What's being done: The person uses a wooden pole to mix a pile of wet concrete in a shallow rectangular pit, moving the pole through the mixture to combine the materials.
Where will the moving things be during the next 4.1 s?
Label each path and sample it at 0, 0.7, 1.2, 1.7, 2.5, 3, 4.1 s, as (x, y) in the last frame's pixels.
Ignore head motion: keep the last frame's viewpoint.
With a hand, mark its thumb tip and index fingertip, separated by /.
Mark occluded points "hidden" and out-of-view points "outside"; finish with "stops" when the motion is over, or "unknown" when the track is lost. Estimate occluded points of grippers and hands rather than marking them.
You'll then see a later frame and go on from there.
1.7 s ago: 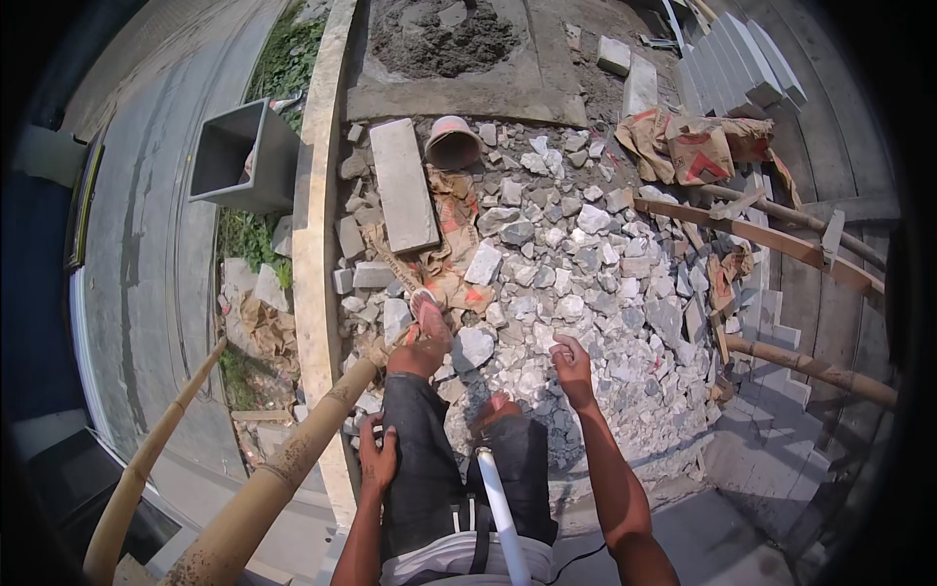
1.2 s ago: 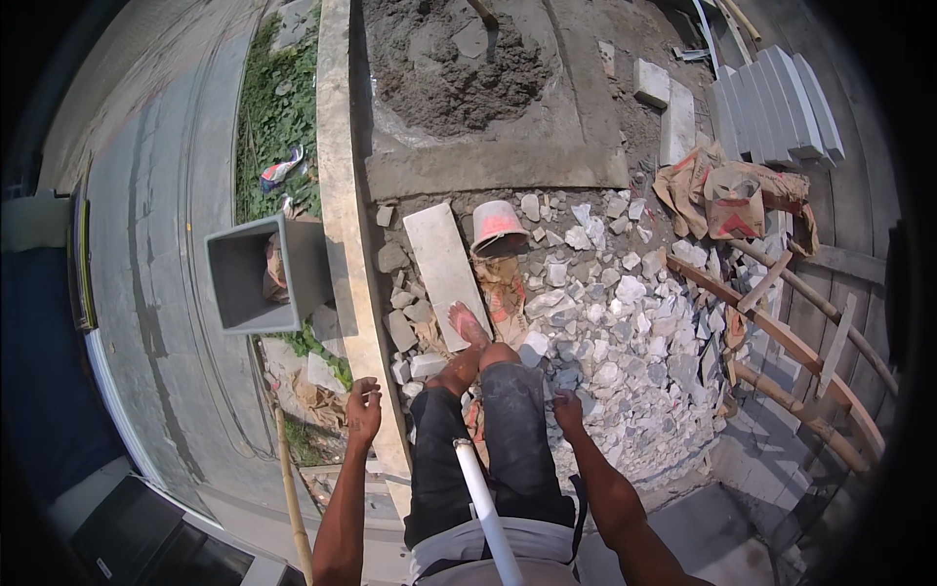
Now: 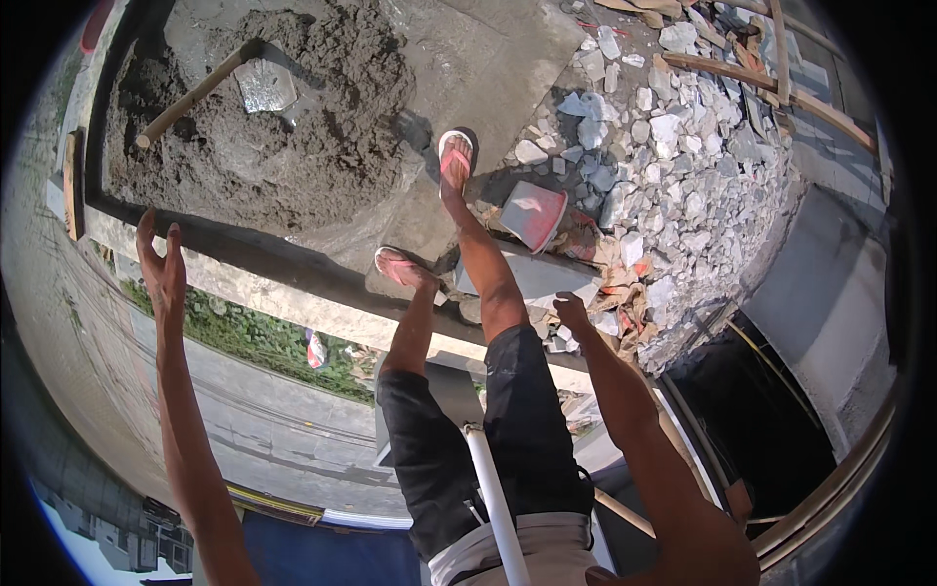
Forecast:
wooden-handled hoe: (209, 85) (195, 93) (221, 103) (231, 98) (307, 90) (323, 75) (365, 98)
pink plastic bucket: (534, 215) (519, 188) outside outside stops
left hand: (171, 225)/(153, 208) (145, 149)/(135, 155) (188, 155)/(175, 153) (194, 139)/(179, 143) (227, 146)/(215, 147) (272, 111)/(257, 121) (369, 178)/(362, 174)
right hand: (552, 302)/(554, 295) (524, 193)/(533, 190) outside (368, 9)/outside (248, 101)/(266, 84) (264, 84)/(280, 65) (276, 113)/(283, 100)

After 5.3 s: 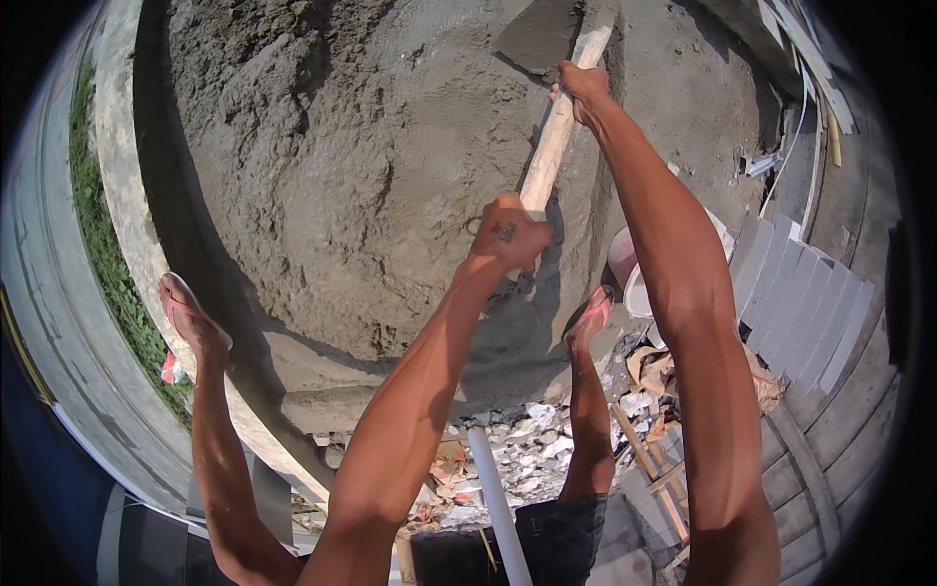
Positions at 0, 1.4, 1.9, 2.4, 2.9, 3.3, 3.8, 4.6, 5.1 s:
wooden-handled hoe: (562, 117) (564, 276) (469, 376) (500, 332) (562, 146) (464, 306) (431, 423) (562, 219) (510, 308)
left hand: (538, 227)/(529, 233) (531, 390)/(514, 380) (324, 462)/(325, 447) (480, 461)/(471, 436) (523, 301)/(507, 288) (438, 447)/(420, 432) (235, 466)/(243, 440) (527, 363)/(515, 338) (484, 428)/(464, 414)
right hand: (555, 63)/(561, 71) (554, 251)/(555, 254) (440, 367)/(446, 362) (493, 287)/(499, 291) (553, 89)/(573, 92) (456, 260)/(460, 265) (387, 417)/(393, 408) (552, 174)/(566, 168) (501, 269)/(502, 273)

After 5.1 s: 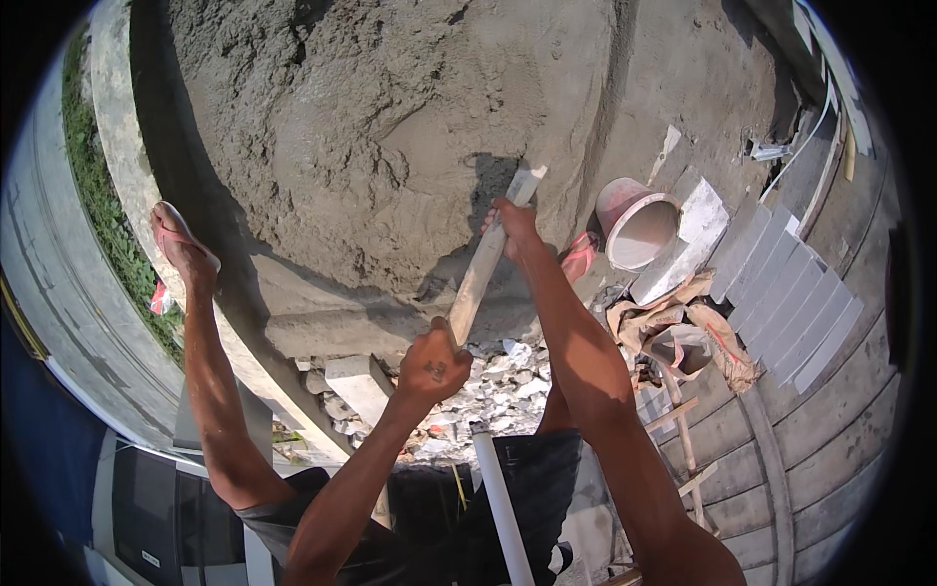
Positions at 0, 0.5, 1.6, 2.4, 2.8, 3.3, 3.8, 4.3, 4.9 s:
wooden-handled hoe: (495, 239) (433, 337) (469, 196) (664, 390) (636, 323) (672, 330) (414, 189) (581, 345) (658, 331)
left hand: (458, 354)/(440, 338) (244, 387)/(250, 362) (448, 334)/(435, 318) (630, 526)/(609, 507) (541, 387)/(545, 352) (527, 405)/(532, 371) (402, 335)/(381, 319) (603, 516)/(572, 476) (522, 388)/(530, 355)
right hand: (491, 201)/(492, 205) (400, 324)/(404, 317) (470, 151)/(476, 153) (657, 342)/(656, 340) (655, 298)/(663, 295) (691, 308)/(708, 297) (408, 142)/(419, 143) (555, 270)/(553, 273) (671, 317)/(680, 312)

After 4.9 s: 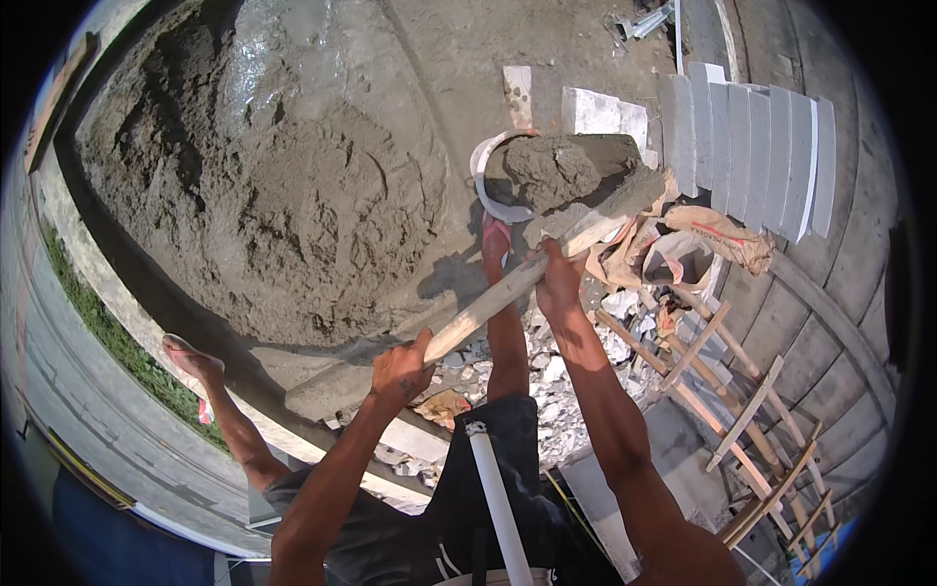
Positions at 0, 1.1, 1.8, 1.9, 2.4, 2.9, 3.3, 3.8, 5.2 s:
wooden-handled hoe: (542, 261) (512, 253) (313, 215) (307, 222) (427, 319) (525, 296) (537, 282) (524, 239) (429, 262)
left hand: (431, 368)/(425, 337) (415, 345)/(407, 324) (311, 320)/(304, 314) (311, 330)/(304, 324) (445, 475)/(420, 441) (405, 399)/(399, 371) (413, 377)/(405, 353) (448, 348)/(443, 329) (408, 397)/(389, 380)
right hand: (546, 239)/(565, 229) (507, 228)/(531, 215) (283, 179)/(296, 172) (282, 189)/(294, 184) (399, 264)/(404, 265) (522, 278)/(546, 269) (537, 261)/(571, 253) (532, 209)/(563, 206) (432, 274)/(456, 242)

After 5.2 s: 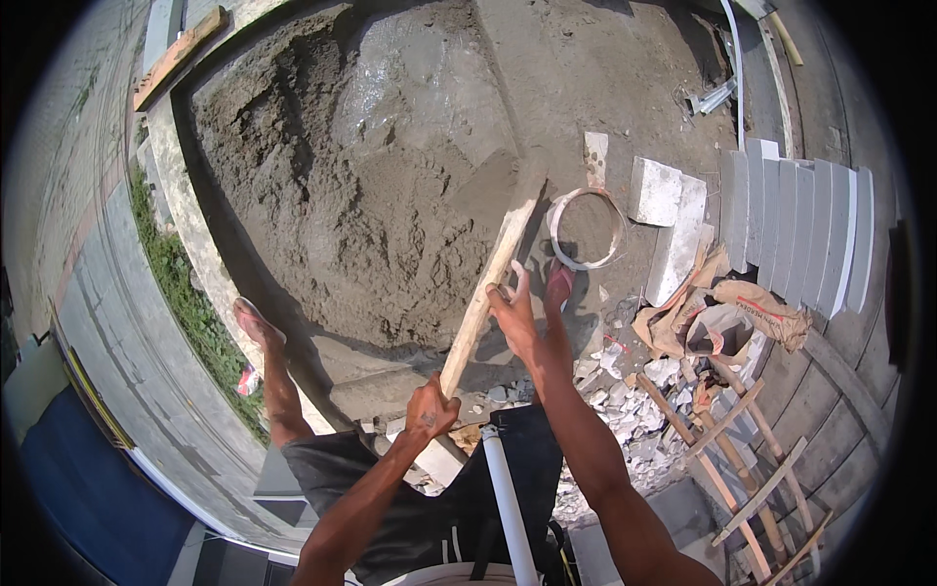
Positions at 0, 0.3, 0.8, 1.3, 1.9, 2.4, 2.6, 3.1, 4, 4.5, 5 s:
wooden-handled hoe: (489, 286) (389, 214) (383, 209) stops
left hand: (449, 396)/(434, 379) (390, 285)/(376, 275) (360, 488)/(350, 472) (525, 496)/(518, 488) (518, 514)/(518, 509) (539, 476)/(534, 472) (537, 489)/(531, 484) outside (452, 528)/(451, 521) (427, 517)/(416, 504) (312, 532)/(305, 520)
right hand: (492, 293)/(515, 272) (531, 361)/(538, 344) (694, 253)/(694, 236) (672, 191)/(674, 187) (374, 480)/(362, 465) (401, 482)/(389, 461) (384, 480)/(371, 457) (395, 451)/(386, 421) (592, 351)/(593, 343) (646, 318)/(646, 318) (562, 172)/(555, 164)

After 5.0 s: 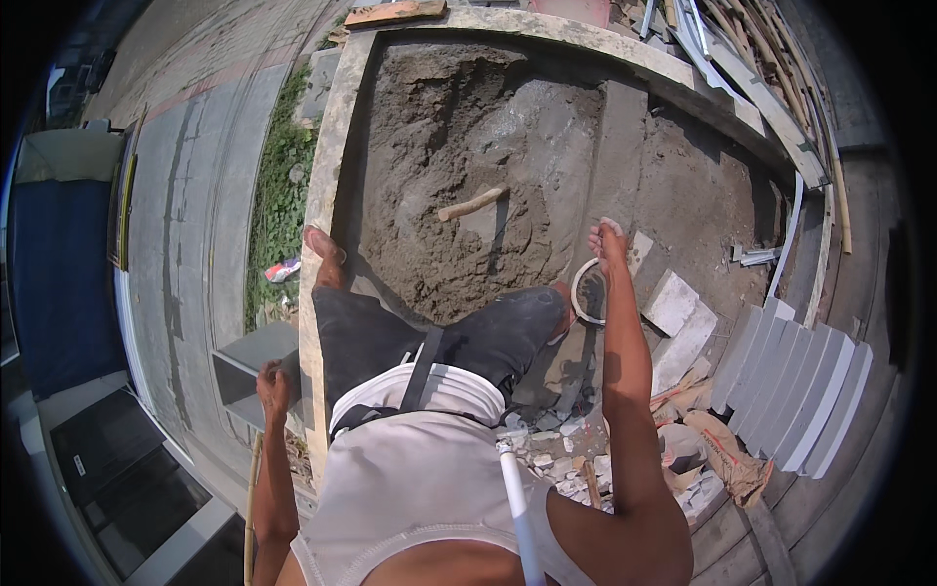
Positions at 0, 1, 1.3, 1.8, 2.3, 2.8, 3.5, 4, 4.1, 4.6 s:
wooden-handled hoe: (477, 202) (474, 270) (536, 238) (495, 171) (447, 265) (462, 262) (554, 218) (469, 328) (470, 333) (499, 324)
left hand: (279, 366)/(280, 357) (439, 342)/(436, 331) (497, 303)/(497, 293) (476, 210)/(477, 210) (406, 336)/(405, 331) (413, 337)/(411, 333) (541, 280)/(540, 283) (408, 373)/(404, 375) (404, 370)/(399, 374) (453, 390)/(451, 392)
right hand: (596, 226)/(595, 223) (467, 270)/(484, 269) (529, 230)/(540, 228) (492, 151)/(507, 149) (434, 262)/(446, 260) (444, 259)/(452, 259) (544, 206)/(558, 203) (469, 333)/(478, 339) (466, 336)/(472, 343) (496, 321)/(511, 321)

